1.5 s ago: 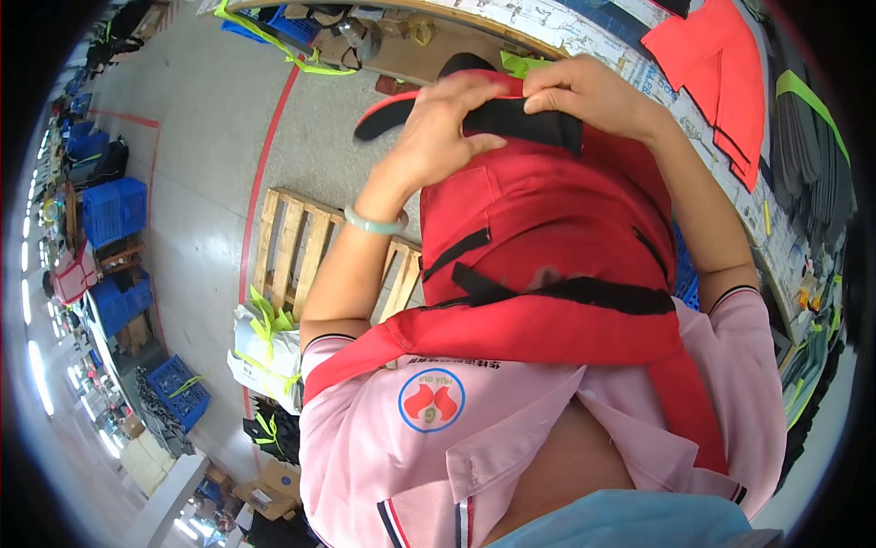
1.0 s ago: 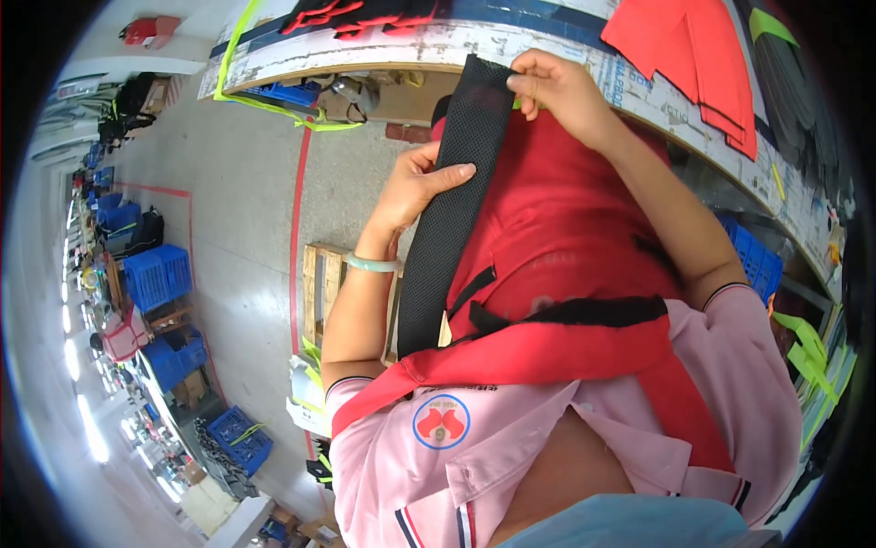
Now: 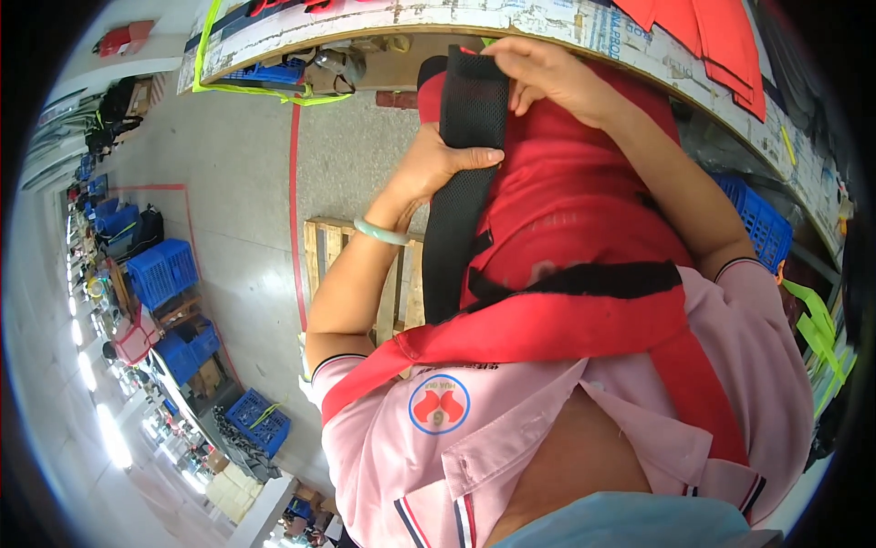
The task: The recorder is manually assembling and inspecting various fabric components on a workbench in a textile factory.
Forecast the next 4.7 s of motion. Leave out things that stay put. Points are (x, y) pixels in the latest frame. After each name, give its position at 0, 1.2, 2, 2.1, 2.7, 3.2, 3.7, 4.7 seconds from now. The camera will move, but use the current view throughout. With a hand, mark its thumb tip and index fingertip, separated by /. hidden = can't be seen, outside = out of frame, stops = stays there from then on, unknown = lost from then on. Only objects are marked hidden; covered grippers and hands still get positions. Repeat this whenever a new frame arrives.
black padded strap with red edge: (461, 192) (499, 99) (553, 126) (560, 134) (561, 128) (233, 129) (467, 206) (522, 175)
left hand: (499, 157)/(492, 144) (435, 174)/(441, 175) (461, 110)/(465, 109) (473, 109)/(476, 110) (446, 83)/(452, 79) (183, 31)/(195, 29) (527, 116)/(518, 106) (594, 114)/(593, 113)
right hand: (497, 58)/(481, 65) outside (498, 91)/(513, 89) (486, 92)/(502, 97) (485, 81)/(496, 81) (490, 15)/(473, 9) (490, 87)/(511, 92) (776, 112)/(778, 104)

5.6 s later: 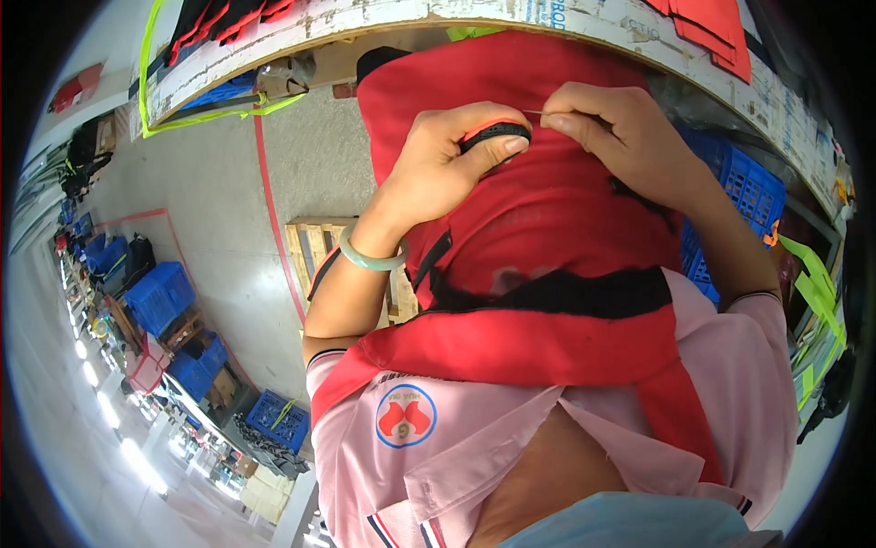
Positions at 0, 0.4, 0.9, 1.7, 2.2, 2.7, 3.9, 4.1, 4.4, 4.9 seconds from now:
black padded strap with red edge: (493, 134) (474, 145) (460, 193) (445, 204) (441, 203) (435, 200) (306, 144) (299, 166) (310, 159) (312, 150)
small yellow-handled awl: (539, 114) (516, 133) (507, 143) (507, 136) (695, 98) (773, 100) stops
left hand: (521, 145)/(520, 130) (503, 153)/(505, 136) (496, 165)/(502, 151) (491, 147)/(499, 135) (494, 145)/(501, 115) (496, 141)/(497, 105) (404, 141)/(409, 154) (388, 134)/(395, 139) (388, 132)/(394, 134) (368, 129)/(391, 119)
right hand: (561, 122)/(558, 119) (535, 139)/(540, 138) (520, 149)/(521, 169) (520, 143)/(517, 168) (758, 57)/(757, 53) (491, 50)/(487, 52) (414, 140)/(429, 147) (414, 149)/(420, 151) (416, 148)/(420, 155) (424, 134)/(434, 144)

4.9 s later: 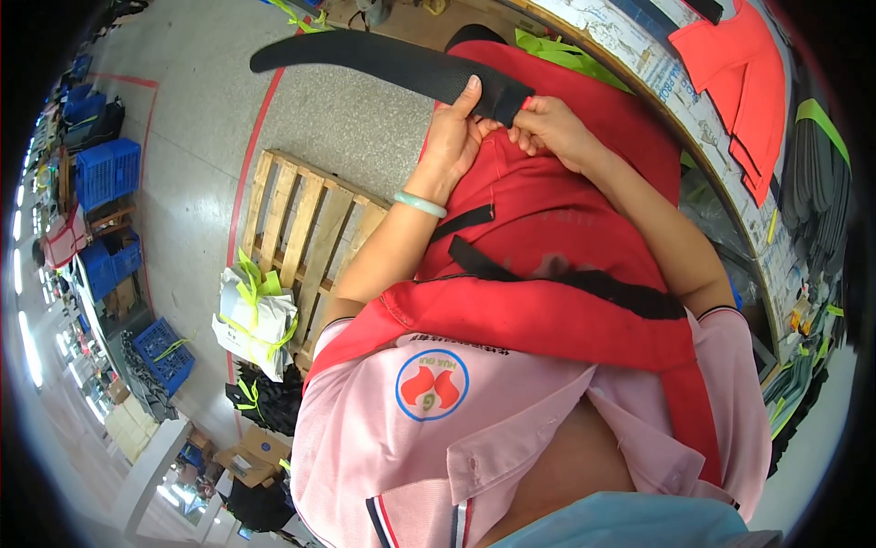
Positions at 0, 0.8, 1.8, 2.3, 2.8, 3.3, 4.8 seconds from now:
black padded strap with red edge: (400, 63) (414, 60) (452, 92) (454, 99) (460, 110) (488, 106) (505, 147)
left hand: (465, 78)/(487, 84) (467, 59)/(488, 57) (335, 76)/(348, 73) (341, 73)/(354, 70) (347, 79)/(361, 76) (434, 127)/(430, 129) (458, 187)/(459, 184)
right hand: (511, 111)/(513, 124) (537, 97)/(524, 89) (560, 114)/(547, 103) (569, 131)/(557, 126) (567, 142)/(554, 129) (592, 116)/(582, 123) (631, 97)/(622, 94)

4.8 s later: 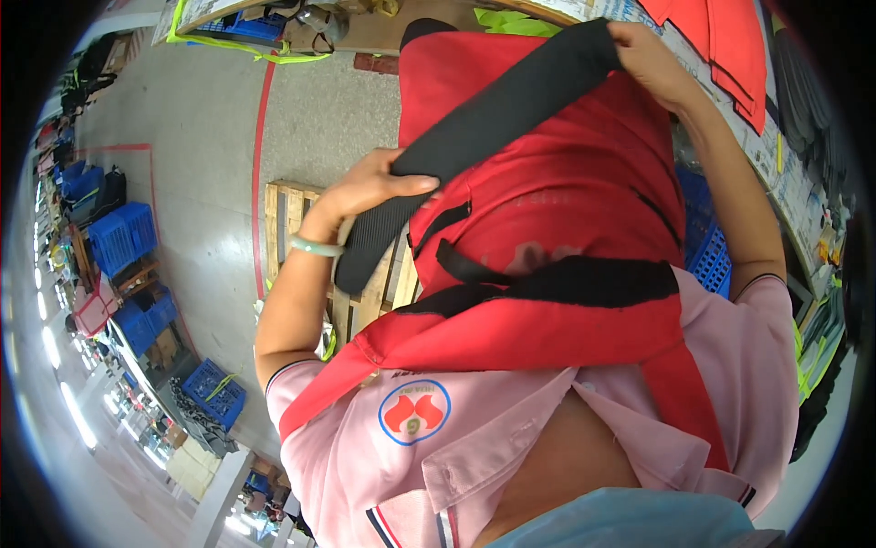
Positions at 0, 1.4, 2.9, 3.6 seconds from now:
black padded strap with red edge: (472, 134) outside (556, 91) outside
right hand: (590, 48)/(582, 48) outside (496, 52)/(508, 48) (562, 25)/(569, 40)

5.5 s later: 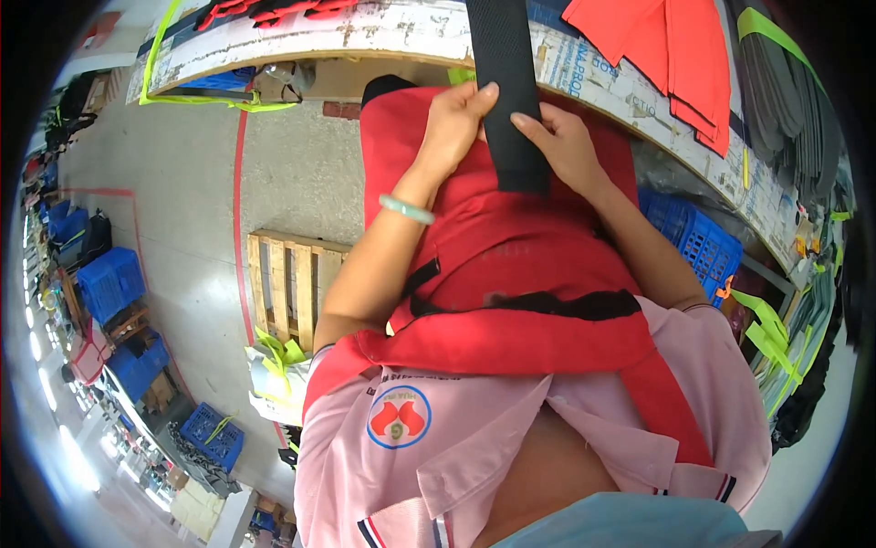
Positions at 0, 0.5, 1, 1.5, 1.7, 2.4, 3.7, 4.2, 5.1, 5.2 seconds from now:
black padded strap with red edge: (504, 62) (514, 49) outside outside outside outside outside outside hidden hidden
coral red fabric strap sleeve: hidden hidden outside outside outside outside (575, 95) (583, 92) outside (415, 5)
gray foam strap insert: hidden hidden hidden hidden hidden hidden hidden (829, 159) (602, 167) (580, 165)
left hand: (491, 90)/(503, 107) (512, 146)/(514, 127) (368, 85)/(363, 43) (220, 31)/(231, 15) (236, 1)/outside (293, 92)/(307, 84) (435, 7)/(450, 4) (442, 8)/(454, 5) (438, 10)/outside (389, 16)/outside
right hand: (518, 120)/(512, 125) (518, 129)/(513, 146) outside outside outside (509, 33)/(496, 11) (731, 162)/(731, 149) (827, 187)/(832, 188) (494, 47)/(512, 19) (462, 47)/(479, 22)

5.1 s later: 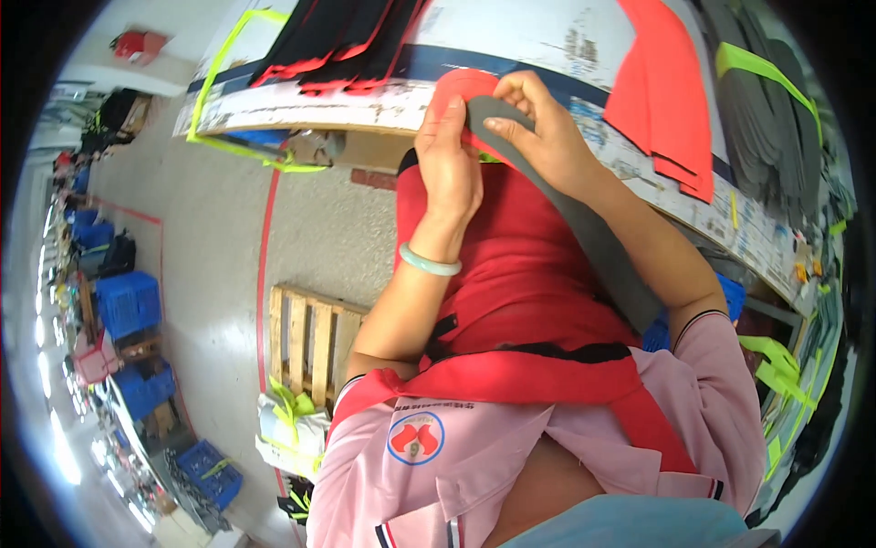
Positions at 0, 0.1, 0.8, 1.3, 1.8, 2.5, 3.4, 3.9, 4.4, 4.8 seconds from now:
coral red fabric strap sleeve: (463, 93) (431, 103) (470, 177) (453, 140) (430, 237) (426, 245) (504, 206) (468, 184) (315, 222) (371, 209)
gray foam strap insert: (582, 226) (563, 227) (560, 226) (550, 239) (543, 263) (494, 248) (535, 260) (596, 241) (430, 255) (510, 263)
left hand: (449, 99)/(460, 85) (411, 106)/(428, 89) (419, 132)/(453, 122) (435, 152)/(464, 137) (454, 208)/(473, 201) (453, 225)/(469, 213) (425, 208)/(433, 204) (474, 219)/(475, 223) (351, 204)/(386, 141) (400, 165)/(418, 159)
right hand: (491, 132)/(505, 106) (466, 132)/(480, 110) (459, 134)/(478, 118) (463, 157)/(485, 169) (457, 225)/(485, 215) (457, 239)/(485, 224) (474, 225)/(486, 222) (479, 209)/(490, 197) (402, 206)/(395, 165) (440, 213)/(420, 173)

